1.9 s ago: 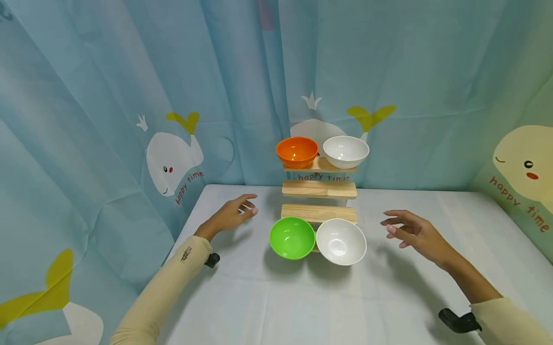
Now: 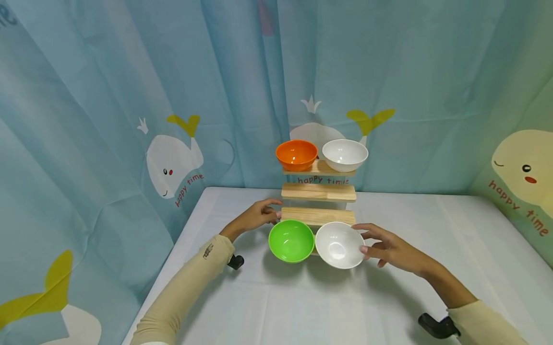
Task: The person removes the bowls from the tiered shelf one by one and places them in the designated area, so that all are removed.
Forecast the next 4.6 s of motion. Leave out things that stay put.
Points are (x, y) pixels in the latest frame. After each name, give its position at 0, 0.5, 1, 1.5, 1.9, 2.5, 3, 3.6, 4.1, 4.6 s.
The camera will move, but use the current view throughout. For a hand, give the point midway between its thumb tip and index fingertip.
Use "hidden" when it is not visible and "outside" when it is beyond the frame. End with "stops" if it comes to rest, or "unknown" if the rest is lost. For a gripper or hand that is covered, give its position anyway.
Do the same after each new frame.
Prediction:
white bowl: (340, 244) (339, 245) (340, 246) (340, 246) (339, 246) (353, 248) (359, 269) (342, 293) (332, 293) (330, 290)
right hand: (368, 238) (363, 239) (362, 238) (360, 238) (359, 239) (373, 242) (380, 262) (363, 285) (353, 287) (353, 288)

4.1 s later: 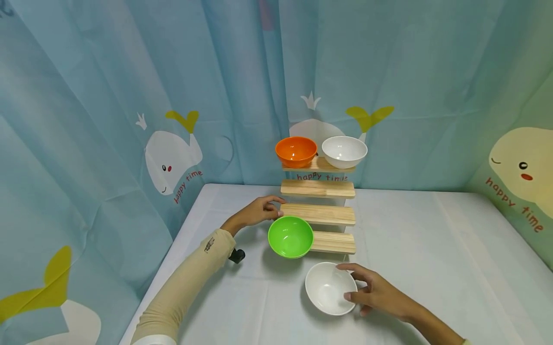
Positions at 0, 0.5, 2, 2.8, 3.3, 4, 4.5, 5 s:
white bowl: (331, 288) (328, 285) (295, 293) (287, 290) stops
right hand: (352, 282) (352, 284) (320, 292) (310, 289) (310, 288) (335, 262) (340, 236) (320, 235)

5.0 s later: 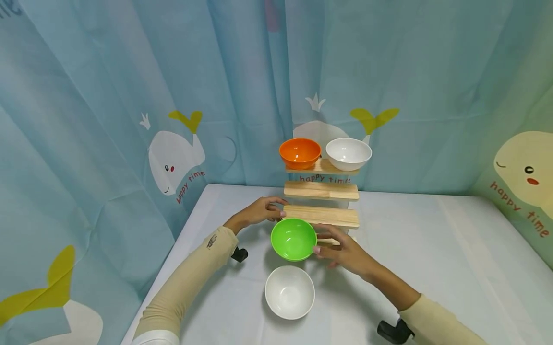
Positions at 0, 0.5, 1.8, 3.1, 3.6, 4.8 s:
green bowl: (294, 240) (294, 239) (300, 240) (337, 252) (344, 266) (344, 293)
right hand: (324, 238) (318, 239) (323, 237) (363, 251) (371, 263) (368, 289)

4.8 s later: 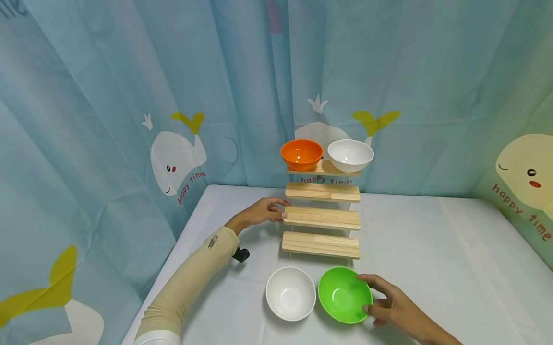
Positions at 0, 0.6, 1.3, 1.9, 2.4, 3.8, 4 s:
right hand: (370, 291) (370, 295) (375, 289) (418, 212) (403, 160) (368, 150) (368, 150)

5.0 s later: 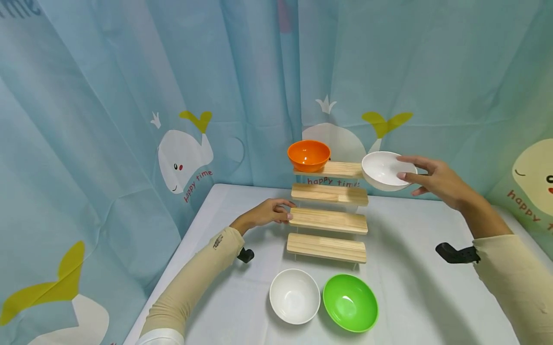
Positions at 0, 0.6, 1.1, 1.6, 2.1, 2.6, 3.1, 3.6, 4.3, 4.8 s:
white bowl: (389, 171) (412, 205) (425, 236) (421, 267) (415, 293) (410, 308) (410, 312) stops
right hand: (409, 168) (435, 204) (446, 235) (444, 264) (435, 286) (428, 302) (427, 307) (430, 309) (438, 302) (453, 248)

